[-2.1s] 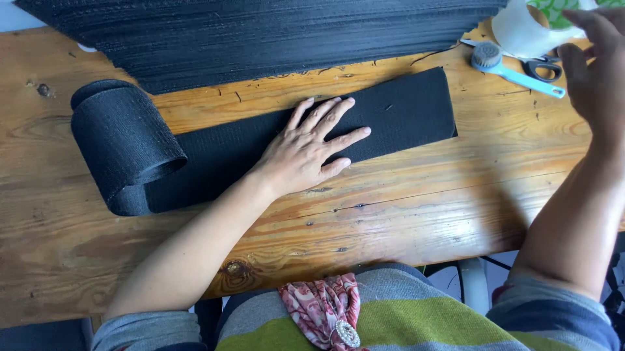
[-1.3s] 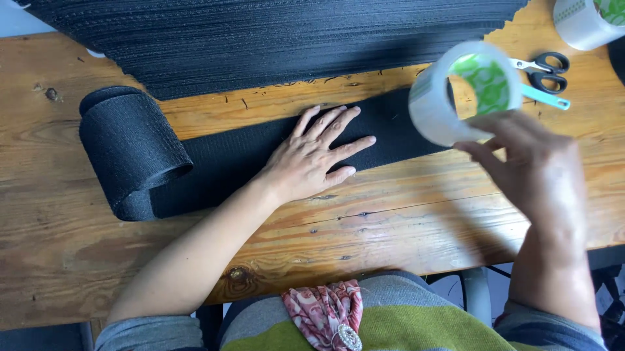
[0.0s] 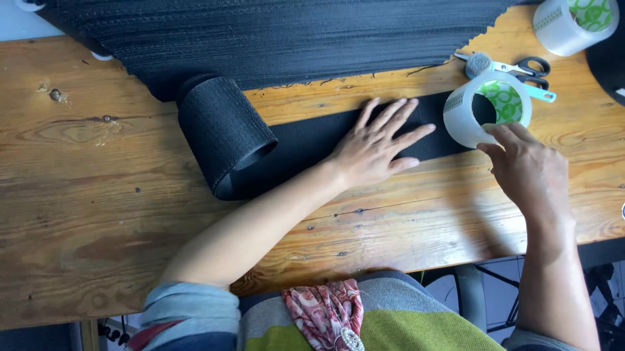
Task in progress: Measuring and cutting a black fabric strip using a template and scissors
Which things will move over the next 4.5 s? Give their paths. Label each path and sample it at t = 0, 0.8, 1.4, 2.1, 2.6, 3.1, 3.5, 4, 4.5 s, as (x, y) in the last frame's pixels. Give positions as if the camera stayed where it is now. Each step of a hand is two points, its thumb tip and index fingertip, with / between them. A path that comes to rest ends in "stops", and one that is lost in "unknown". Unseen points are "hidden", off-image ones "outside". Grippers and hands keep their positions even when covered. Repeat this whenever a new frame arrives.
clear tape roll with green core: (487, 110) (483, 105) (475, 98) (471, 96) stops
black-handled scissors: (514, 69) (514, 69) (514, 69) (514, 69) (513, 63) (537, 88) (347, 145) (367, 136) (349, 116)
roll of black fabric strip: (227, 137) (103, 162) (138, 142) (138, 142) (138, 142) (138, 142) (165, 149) (180, 144) (195, 145)
black template strip with logo: (405, 129) (359, 138) (359, 138) (359, 138) (359, 138) (359, 138) (375, 137) (384, 130) (397, 127)
left hand: (416, 161)/(431, 125) (221, 182)/(194, 131) (253, 194)/(251, 141) (256, 190)/(255, 142) (255, 192)/(254, 143) (259, 193)/(256, 145) (279, 192)/(275, 144) (294, 188)/(288, 140) (304, 185)/(298, 137)
right hand: (482, 144)/(489, 130) (489, 145)/(498, 131) (491, 147)/(495, 131) (564, 44)/(553, 34) (541, 54)/(543, 52) (570, 85)/(556, 84) (403, 139)/(407, 123) (410, 163)/(418, 135) (370, 144)/(364, 134)

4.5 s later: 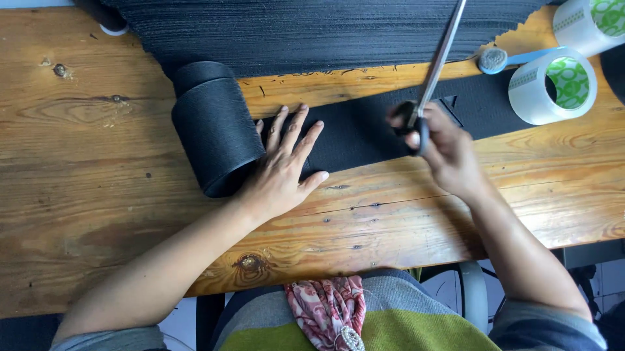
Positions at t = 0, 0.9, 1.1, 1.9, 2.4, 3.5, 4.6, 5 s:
black-handled scissors: (424, 98) (389, 95) (378, 90) (398, 95) (377, 106) (371, 106) stops
roll of black fabric strip: (217, 129) (217, 128) (217, 128) (217, 128) (204, 132) (162, 131) (165, 126) (166, 126)
left hand: (324, 174)/(322, 125) (326, 173)/(322, 122) (326, 173)/(322, 123) (326, 175)/(321, 126) (313, 161)/(299, 104) (296, 123)/(302, 104) (299, 112)/(295, 115) (300, 115)/(298, 118)
right hand: (401, 134)/(393, 124) (366, 131)/(357, 128) (361, 131)/(353, 130) (369, 138)/(355, 134) (363, 133)/(360, 135) (359, 137)/(356, 138) stops

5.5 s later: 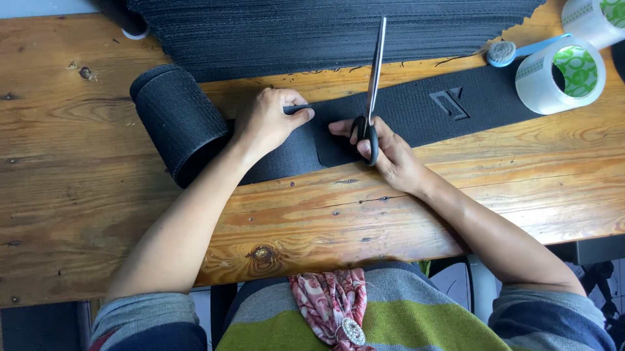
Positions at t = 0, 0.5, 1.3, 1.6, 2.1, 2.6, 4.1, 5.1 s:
black-handled scissors: (371, 109) (369, 104) (396, 93) (381, 104) (371, 107) (363, 115) (341, 191) (339, 186)
left hand: (308, 109)/(308, 113) (308, 111)/(308, 111) (315, 112)/(314, 114) (317, 110)/(319, 107) (318, 110)/(316, 108) stops
right hand: (358, 144)/(352, 144) (355, 137)/(351, 137) (381, 125)/(376, 124) (366, 136)/(358, 140) (357, 139)/(350, 144) (350, 143)/(343, 147) (352, 212)/(346, 242) (347, 201)/(341, 232)

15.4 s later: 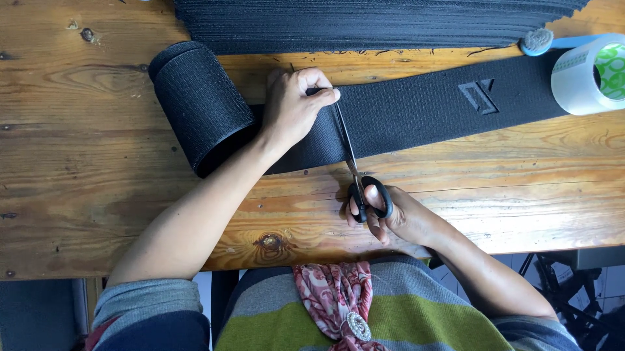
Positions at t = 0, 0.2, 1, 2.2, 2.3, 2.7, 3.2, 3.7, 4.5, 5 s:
roll of black fabric strip: (201, 106) (201, 107) (201, 106) (202, 106) (202, 107) (202, 107) (204, 108) (204, 107) (204, 109) (199, 92)
right hand: (360, 182)/(354, 222) (359, 183)/(357, 225) (361, 182)/(353, 216) (361, 182)/(353, 216) (360, 181)/(354, 218) (358, 181)/(356, 220) (363, 180)/(357, 215) (360, 180)/(353, 213) (357, 174)/(354, 220) (366, 181)/(353, 208)

